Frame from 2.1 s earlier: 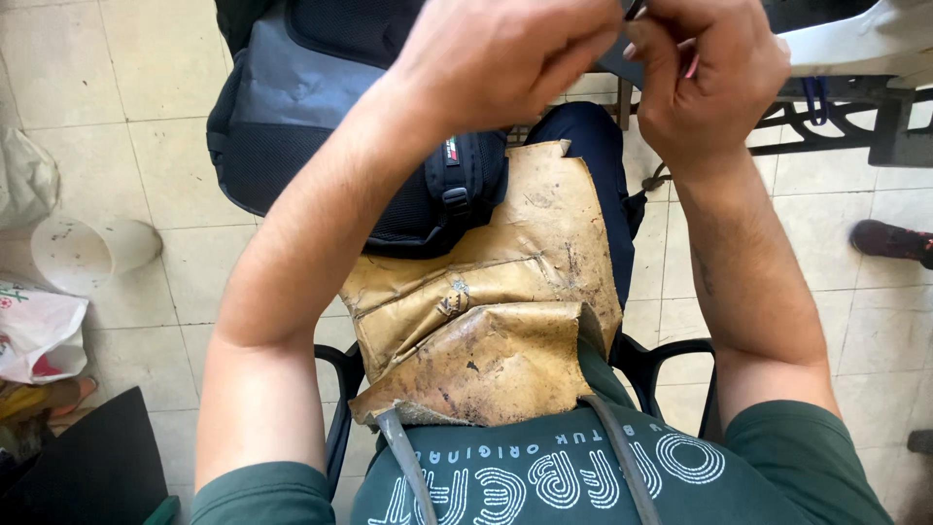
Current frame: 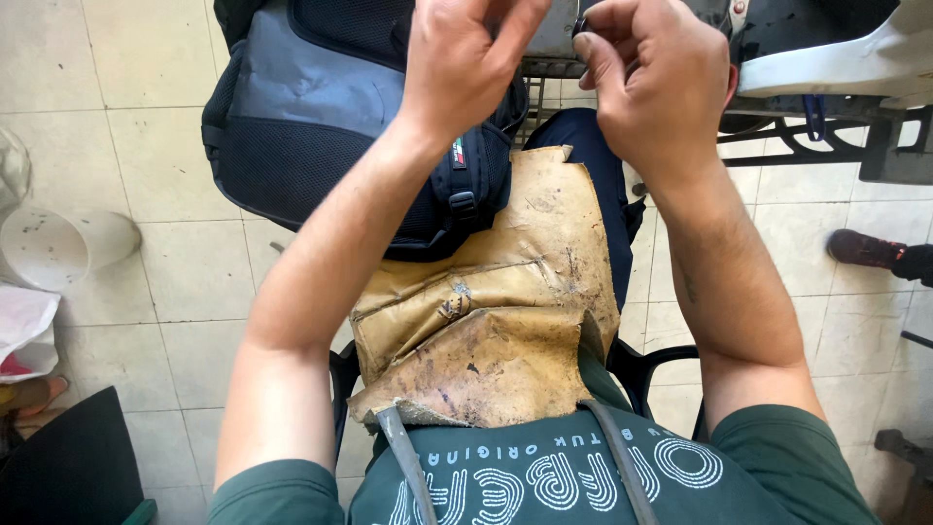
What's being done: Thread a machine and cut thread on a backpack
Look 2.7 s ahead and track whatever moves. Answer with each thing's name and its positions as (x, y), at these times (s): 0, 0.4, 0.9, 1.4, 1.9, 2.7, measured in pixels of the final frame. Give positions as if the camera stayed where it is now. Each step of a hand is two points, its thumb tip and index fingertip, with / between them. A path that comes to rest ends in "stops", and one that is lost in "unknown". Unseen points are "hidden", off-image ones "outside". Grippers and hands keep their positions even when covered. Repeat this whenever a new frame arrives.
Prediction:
red and black handled scissors: (732, 61) (732, 61) (721, 46) (687, 140) (597, 70) (515, 216)
left hand: (555, 3)/(543, 48) (563, 32)/(575, 19) (521, 21)/outside (486, 50)/(491, 40) (467, 35)/(477, 31) (425, 86)/(433, 88)
right hand: (583, 33)/(593, 29) (573, 72)/(591, 42) (691, 65)/(727, 92) (664, 186)/(679, 175) (597, 131)/(597, 104) (539, 272)/(518, 255)

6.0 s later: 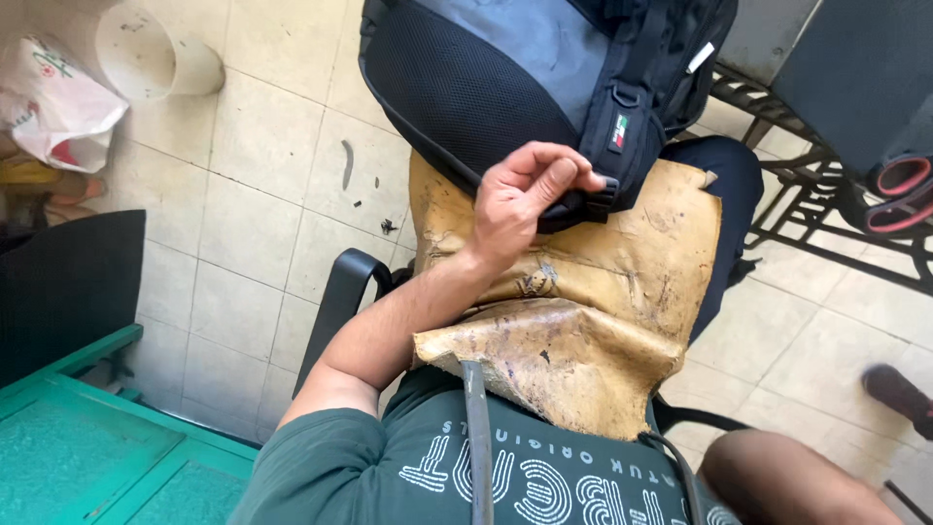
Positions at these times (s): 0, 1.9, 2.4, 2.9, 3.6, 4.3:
small metal thread bobbin: hidden (758, 262) (884, 292) (884, 304) (769, 292) (630, 277)
silver metal bobbin case: hidden hidden hidden hidden (637, 279) (573, 251)
left hand: (571, 161)/(587, 163) (704, 179)/(699, 182) unknown
right hand: (929, 408)/(926, 424) (749, 263)/(769, 248) (879, 296)/(883, 290) (877, 302)/(889, 299) (634, 285)/(629, 266) (613, 287)/(631, 262)

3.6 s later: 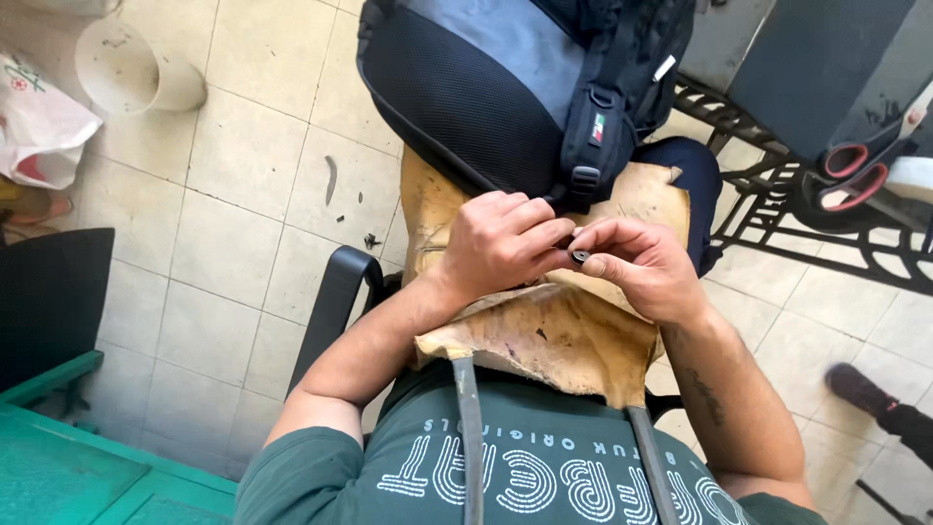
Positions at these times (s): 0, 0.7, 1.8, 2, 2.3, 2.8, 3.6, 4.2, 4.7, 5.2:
small metal thread bobbin: (699, 253) (561, 249) (569, 251) (575, 254) (572, 270) (570, 249) hidden hidden hidden hidden
silver metal bobbin case: (580, 257) (508, 232) (550, 244) (555, 249) (560, 265) (562, 244) (571, 240) (555, 237) (534, 247) (538, 260)
left hand: (584, 260)/(568, 232) (520, 238)/(517, 212) (540, 251)/(538, 226) (532, 249)/(534, 240) (530, 245)/(530, 241) (528, 248)/(526, 249) (532, 256)/(528, 257) (531, 241)/(537, 218) (537, 251)/(543, 235) (540, 264)/(547, 252)
right hand: (583, 265)/(577, 249) (548, 260)/(560, 234) (568, 259)/(574, 238) (570, 262)/(578, 241) (567, 278)/(574, 254) (568, 257)/(574, 240) (575, 240)/(586, 226) (570, 248)/(572, 212) (555, 256)/(564, 235) (563, 252)/(560, 257)

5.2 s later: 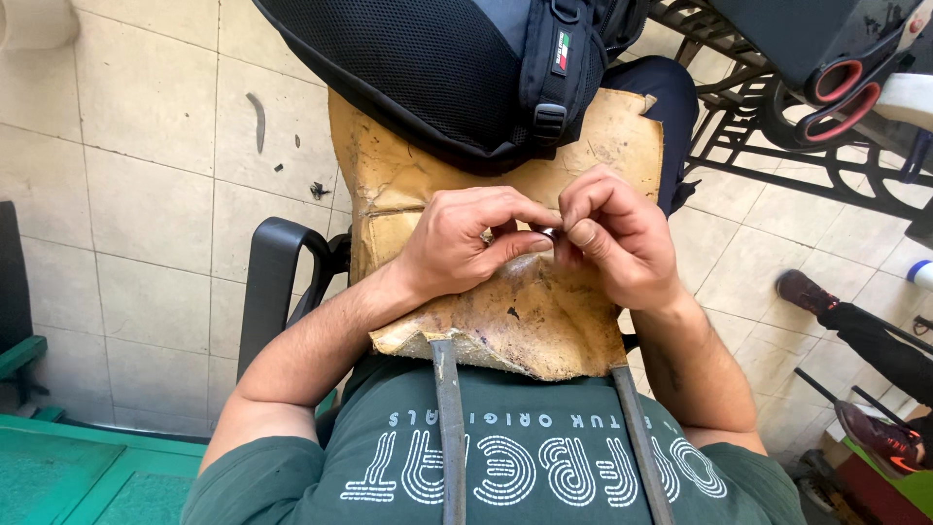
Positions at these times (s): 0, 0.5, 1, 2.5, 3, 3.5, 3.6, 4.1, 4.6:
silver metal bobbin case: (547, 232) (548, 248) (550, 243) (546, 243) (540, 225) (535, 216) stops
left hand: (548, 237)/(558, 222) (544, 244)/(555, 243) (543, 238)/(552, 236) (542, 250)/(534, 235) (541, 233)/(523, 220) (532, 219)/(513, 204) (531, 216)/(510, 201) (529, 213)/(523, 202) (527, 210)/(520, 203)
right hand: (573, 222)/(566, 226) (579, 223)/(576, 225) (586, 223)/(581, 227) (620, 204)/(619, 209) (571, 243)/(575, 238) (562, 238)/(570, 221) (561, 236)/(567, 221) (576, 227)/(580, 221) (554, 231)/(563, 229)

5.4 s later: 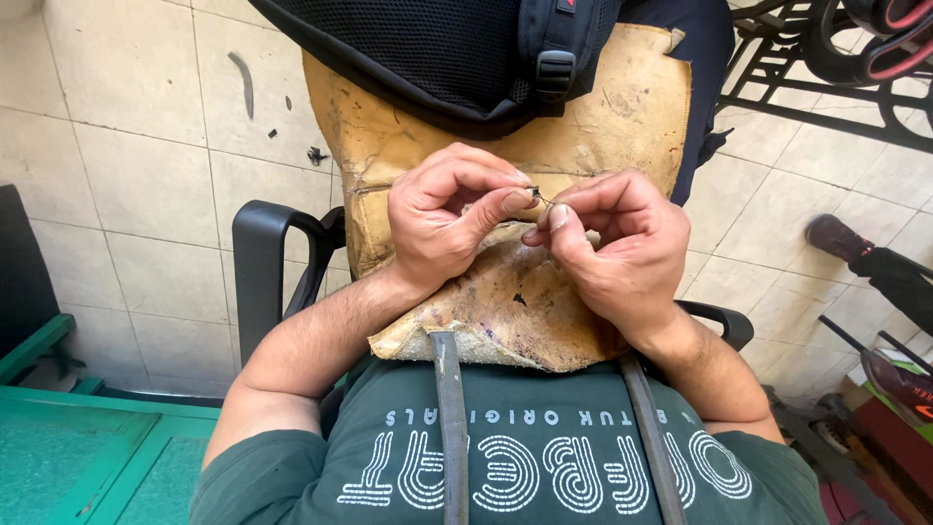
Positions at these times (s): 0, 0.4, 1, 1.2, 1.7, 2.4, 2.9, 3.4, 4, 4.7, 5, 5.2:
silver metal bobbin case: (531, 194) (534, 194) (536, 192) (537, 194) (538, 196) (537, 204) (542, 189) (727, 151) outside outside outside outside
left hand: (526, 192)/(515, 183) (530, 197)/(518, 187) (531, 200)/(519, 189) (535, 199)/(523, 189) (545, 209)/(529, 185) (542, 214)/(527, 200) (549, 204)/(523, 195) (712, 167)/(717, 151) outside outside outside outside
right hand: (555, 210)/(561, 211) (553, 208)/(562, 208) (550, 207)/(559, 207) (547, 207)/(553, 202) (552, 199)/(563, 187) (550, 207)/(549, 205) (663, 211)/(660, 213) (717, 166)/(764, 128) outside outside outside outside

